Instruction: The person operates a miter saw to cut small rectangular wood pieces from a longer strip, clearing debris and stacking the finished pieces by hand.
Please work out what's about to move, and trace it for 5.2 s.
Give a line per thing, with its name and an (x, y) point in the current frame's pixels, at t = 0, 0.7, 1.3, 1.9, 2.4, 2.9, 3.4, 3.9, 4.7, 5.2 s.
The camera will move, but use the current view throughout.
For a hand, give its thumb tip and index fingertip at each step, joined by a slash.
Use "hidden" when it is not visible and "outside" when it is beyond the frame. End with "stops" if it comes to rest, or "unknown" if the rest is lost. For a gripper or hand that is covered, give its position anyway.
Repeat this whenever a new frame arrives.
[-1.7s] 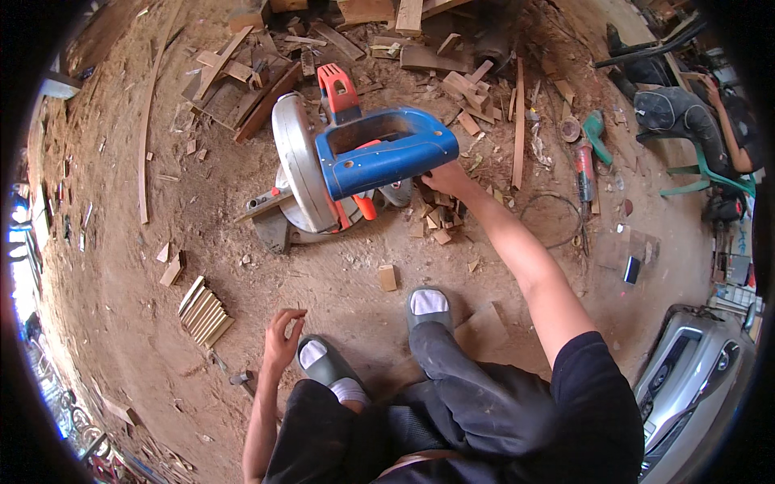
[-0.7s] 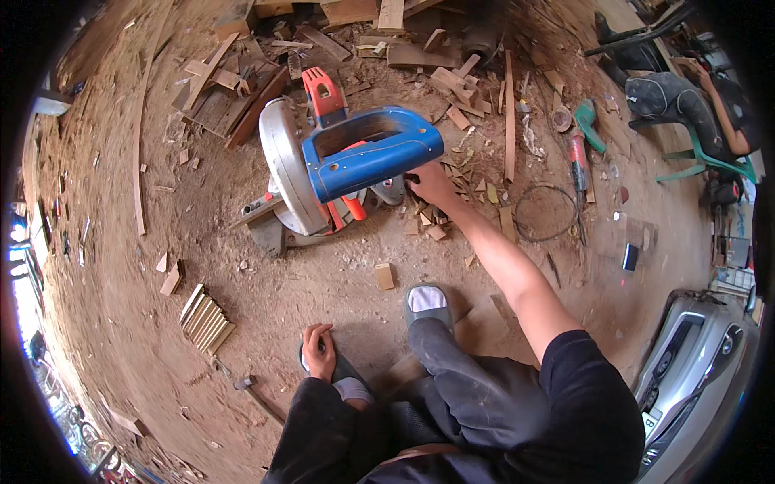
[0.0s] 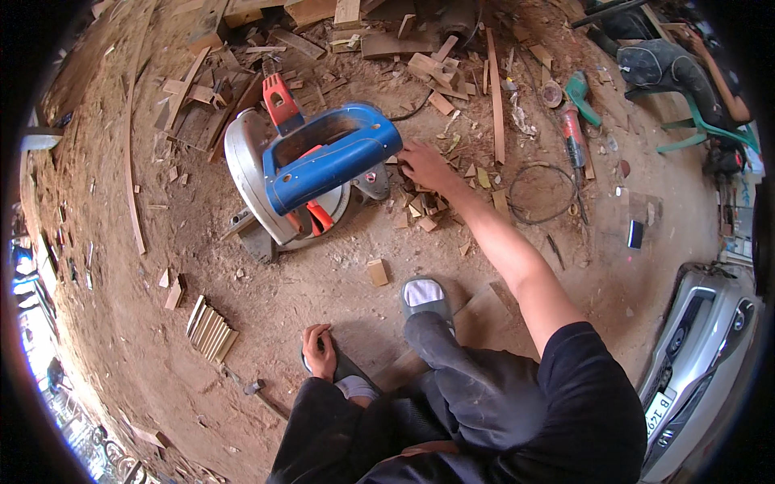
wood block with holes in its edge: (270, 65) (270, 65) (270, 65) (270, 65) (270, 65) (270, 65) (270, 65) (272, 78) (284, 72) (321, 73)
left hand: (324, 332)/(327, 327) (324, 334)/(328, 329) (329, 333)/(332, 329) (335, 339)/(335, 332) (340, 343)/(338, 335) (343, 344)/(341, 337) (342, 342)/(339, 335) stops
right hand: (403, 173)/(395, 157) (415, 171)/(411, 158) (405, 173)/(398, 160) (385, 113)/(382, 108) (318, 87)/(295, 78) (309, 93)/(275, 92) (309, 84)/(275, 85) (310, 84)/(288, 82) (304, 93)/(295, 83) (331, 85)/(340, 76)

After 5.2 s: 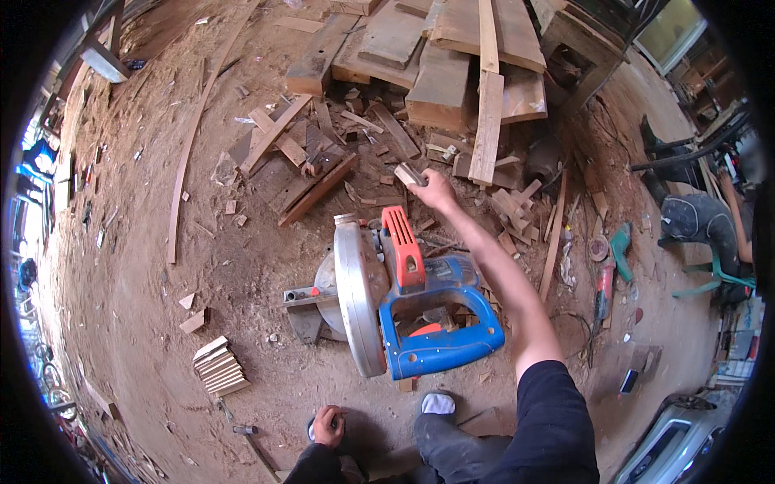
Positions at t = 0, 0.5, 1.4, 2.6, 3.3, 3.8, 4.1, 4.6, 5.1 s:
wood block with holes in its edge: (409, 177) (507, 234) (373, 404) (340, 330) (335, 336) (320, 347) (318, 351) (315, 357) (326, 373)
left hand: (339, 418)/(342, 413) (336, 414)/(339, 411) (378, 409)/(366, 370) (359, 325)/(343, 308) (353, 335)/(352, 322) (351, 346)/(338, 327) (347, 353)/(341, 328) (341, 355)/(330, 328) (344, 362)/(341, 343)
right hand: (411, 188)/(422, 182) (504, 230)/(505, 220) (403, 379)/(401, 402) (451, 389)/(458, 379) (428, 361)/(444, 320) (417, 377)/(437, 345) (436, 365)/(440, 329) (448, 344)/(447, 298) (444, 342)/(448, 318)

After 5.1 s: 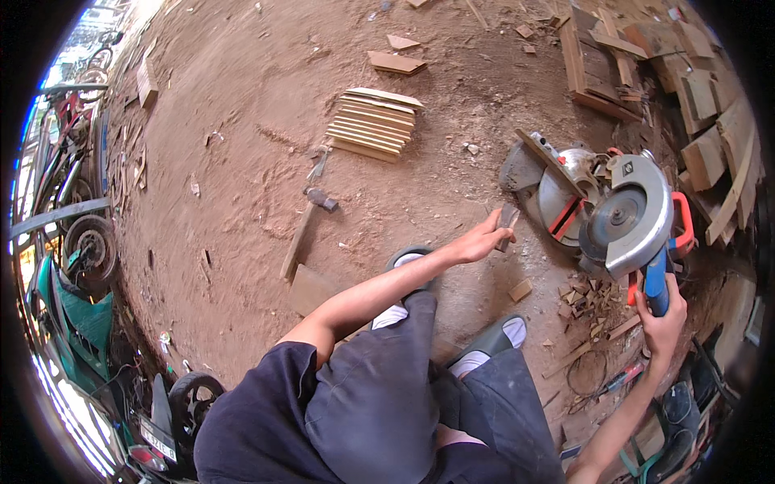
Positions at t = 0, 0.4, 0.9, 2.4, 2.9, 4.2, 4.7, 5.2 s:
miter saw with blue handle: (620, 215) (619, 216) (621, 221) (606, 226) (615, 225) (630, 218) (632, 214) (625, 223)
wood block with holes in its edge: (506, 225) (510, 215) (555, 202) (561, 205) (563, 192) (576, 202) (570, 210) (554, 197)
left hand: (510, 230)/(510, 213) (515, 222)/(510, 196) (545, 224)/(556, 188) (544, 209)/(563, 192) (556, 194)/(557, 167) (571, 219)/(588, 188) (561, 220)/(581, 198) (541, 205)/(552, 181)
right hand: (641, 293)/(657, 282) (636, 293)/(658, 274) (631, 296)/(655, 277) (590, 298)/(618, 289) (611, 305)/(638, 285) (644, 294)/(662, 271) (652, 294)/(667, 269) (634, 301)/(660, 280)

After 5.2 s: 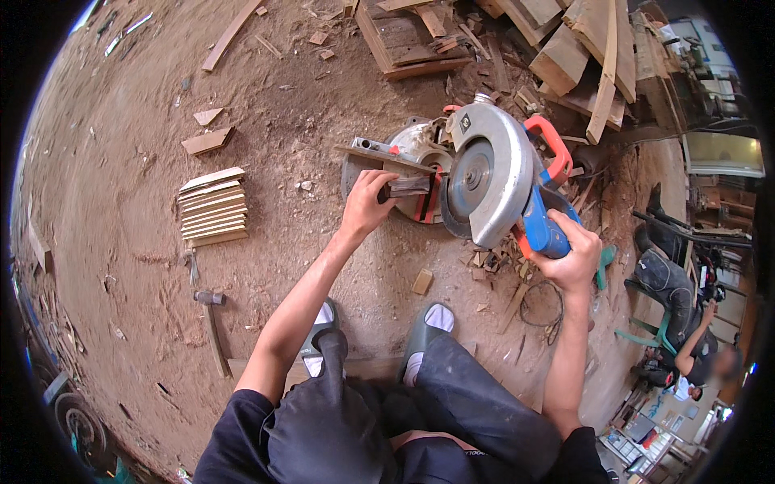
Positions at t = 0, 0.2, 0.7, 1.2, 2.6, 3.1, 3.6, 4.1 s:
miter saw with blue handle: (487, 178) (480, 182) (468, 190) (472, 189) (488, 182) stops
wood block with holes in its edge: (407, 186) (411, 186) (413, 191) (416, 188) (378, 213) (424, 293) (548, 227) (510, 233)
left hand: (398, 200)/(397, 174) (399, 202)/(400, 176) (402, 212)/(405, 182) (405, 211)/(409, 181) (364, 223)/(365, 204) (395, 299)/(395, 291) (389, 292)/(400, 277) (419, 290)/(424, 272)
right hand: (531, 248)/(550, 215) (513, 254)/(538, 225) (483, 267)/(507, 243) (493, 264)/(520, 235) (546, 246)/(579, 216) (423, 305)/(420, 284) (538, 225)/(552, 212) (484, 260)/(489, 251)

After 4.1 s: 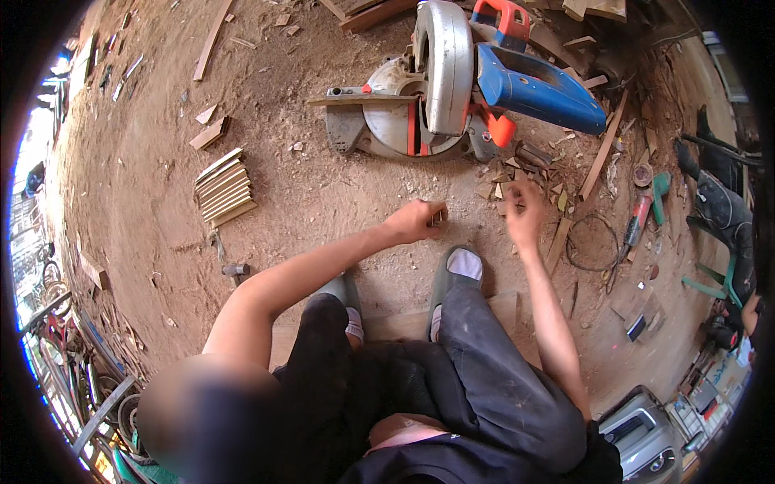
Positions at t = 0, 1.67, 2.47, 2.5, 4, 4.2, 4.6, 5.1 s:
miter saw with blue handle: (454, 87) (448, 87) (446, 107) stops
small tan rectangular wood block: (436, 217) (402, 114) (405, 111) (405, 111) (411, 111) stops
left hand: (440, 235)/(445, 215) (398, 125)/(395, 104) (401, 121)/(402, 108) (401, 121)/(402, 108) (410, 115)/(401, 120) (410, 114)/(405, 119) (410, 109)/(405, 114) (408, 109)/(404, 112)
right hand: (509, 192)/(513, 181) (503, 158)/(531, 112) (478, 192)/(504, 160) (478, 192)/(504, 160) (489, 189)/(498, 169) stops

